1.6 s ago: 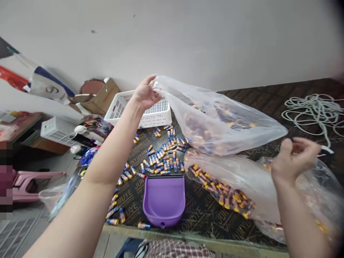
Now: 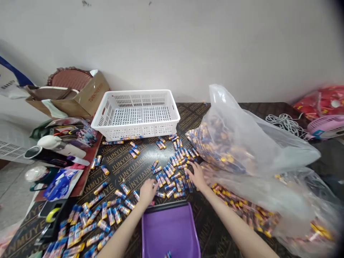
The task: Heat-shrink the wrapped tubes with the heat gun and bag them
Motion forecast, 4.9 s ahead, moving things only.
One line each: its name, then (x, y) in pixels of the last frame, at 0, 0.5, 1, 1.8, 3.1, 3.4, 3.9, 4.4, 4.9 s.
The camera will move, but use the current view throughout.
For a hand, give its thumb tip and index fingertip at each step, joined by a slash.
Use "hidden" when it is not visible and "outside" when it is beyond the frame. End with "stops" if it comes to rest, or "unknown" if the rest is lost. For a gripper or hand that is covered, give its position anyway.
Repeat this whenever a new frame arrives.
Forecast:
bunch of blue and yellow tubes: (173, 176) (173, 175) (164, 193) (172, 236) (174, 239) (173, 238) (173, 228) (169, 221) (167, 241)
left hand: (159, 184)/(156, 185) (166, 141)/(165, 137) (160, 173)/(163, 167) (197, 192)/(195, 176) (174, 222)/(177, 216) (173, 213)/(175, 211) (174, 236)/(180, 221) (142, 147)/(139, 143) (173, 209)/(175, 205)
right hand: (189, 170)/(190, 164) (172, 137)/(174, 134) (165, 177)/(167, 171) (203, 209)/(209, 205) (197, 210)/(194, 196) (177, 212)/(174, 200) (186, 168)/(187, 160) (183, 158)/(185, 153) (167, 227)/(164, 217)

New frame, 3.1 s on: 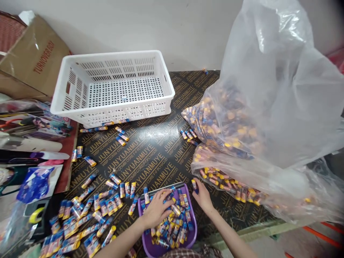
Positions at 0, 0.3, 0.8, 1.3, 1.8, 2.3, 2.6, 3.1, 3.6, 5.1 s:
purple dustpan: (168, 221) (168, 221) (168, 221) (168, 221) (168, 221) (169, 227) (184, 231) outside outside (196, 208)
clear plastic bag of blue tubes: (263, 108) (263, 108) (263, 108) (263, 108) (263, 108) (263, 108) (263, 108) (263, 108) (259, 132) (208, 120)
bunch of blue and yellow tubes: (171, 222) (170, 221) (170, 211) (165, 207) (165, 226) (173, 242) outside outside outside hidden
left hand: (170, 209)/(174, 202) (170, 201)/(172, 197) (171, 219)/(177, 206) (129, 133)/(126, 128) (169, 196)/(171, 191) (183, 233)/(182, 219) outside outside (318, 132)/(300, 104) outside
right hand: (194, 193)/(191, 180) (174, 198)/(170, 187) (183, 154)/(184, 144) (179, 142)/(182, 136) (164, 216)/(160, 205) (195, 240)/(191, 217) (227, 252)/(220, 215) unknown

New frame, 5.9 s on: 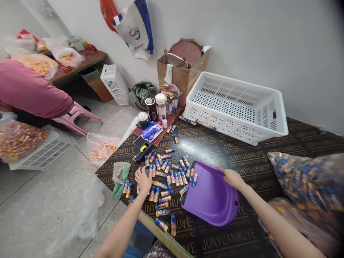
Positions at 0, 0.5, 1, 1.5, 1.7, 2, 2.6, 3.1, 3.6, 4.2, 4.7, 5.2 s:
purple dustpan: (211, 195) (201, 188) (200, 194) (204, 199) (204, 199) (204, 199) (204, 199) (205, 209) (204, 220) stops
bunch of blue and yellow tubes: (168, 174) (177, 175) (201, 190) (204, 200) (204, 200) (204, 200) (204, 200) (208, 210) (202, 214) stops
left hand: (151, 170)/(146, 167) (171, 166)/(169, 157) (208, 194)/(207, 181) (167, 153)/(161, 147) (181, 163)/(177, 152) (182, 172)/(183, 163) (173, 182)/(174, 175) (199, 200)/(199, 188) unknown
right hand: (228, 176)/(218, 166) (215, 169)/(205, 161) (220, 180)/(209, 169) (217, 140)/(220, 133) (209, 131)/(211, 125) (216, 135)/(218, 134) (212, 172)/(211, 170) (233, 215)/(231, 203) unknown

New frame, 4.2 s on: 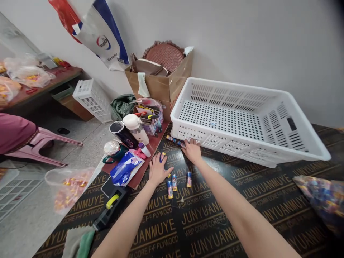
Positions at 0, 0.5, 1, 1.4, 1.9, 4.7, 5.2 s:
clear plastic bag of blue tubes: (325, 201) (325, 201) (325, 201) (325, 201) (325, 201) (325, 201) outside
left hand: (172, 168)/(167, 156) (192, 183)/(180, 167) (203, 220)/(201, 201) outside outside unknown
right hand: (183, 147)/(186, 141) (169, 143)/(168, 140) (196, 182)/(194, 174) outside outside unknown

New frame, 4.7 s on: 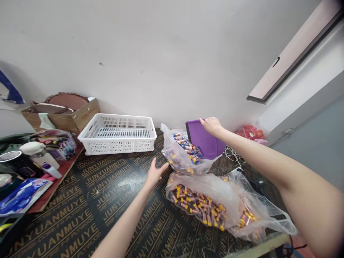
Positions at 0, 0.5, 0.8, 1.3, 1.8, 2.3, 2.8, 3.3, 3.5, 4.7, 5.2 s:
purple dustpan: (205, 139) (180, 178) (164, 202) (138, 242) (138, 242) (134, 249) (127, 254) (127, 253) (128, 255) (206, 130) (187, 166)
clear plastic bag of blue tubes: (185, 154) (181, 153) (174, 154) (174, 154) (174, 154) (174, 154) (174, 154) (174, 154) (174, 154) (192, 155) (187, 150)
small bunch of blue and yellow tubes: outside outside outside outside outside outside (121, 257) (122, 257) outside (207, 144) hidden
left hand: (166, 164)/(155, 158) (173, 155)/(165, 152) (99, 230)/(100, 226) outside outside (93, 242)/(91, 234) outside (95, 240)/(93, 227) (98, 245)/(105, 231) (190, 151)/(173, 149) (177, 144)/(163, 146)

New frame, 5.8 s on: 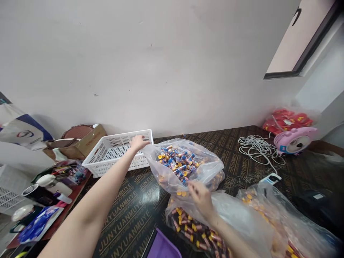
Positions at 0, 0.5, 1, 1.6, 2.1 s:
clear plastic bag of blue tubes: (183, 166) (184, 170) (182, 172) (180, 174) (179, 188)
left hand: (151, 143)/(146, 139) (154, 149)/(154, 151) (152, 138)/(156, 143) unknown
right hand: (190, 187)/(184, 183) (164, 148)/(168, 147) (182, 156)/(177, 155) (209, 164)/(215, 153) (209, 182)/(208, 179)

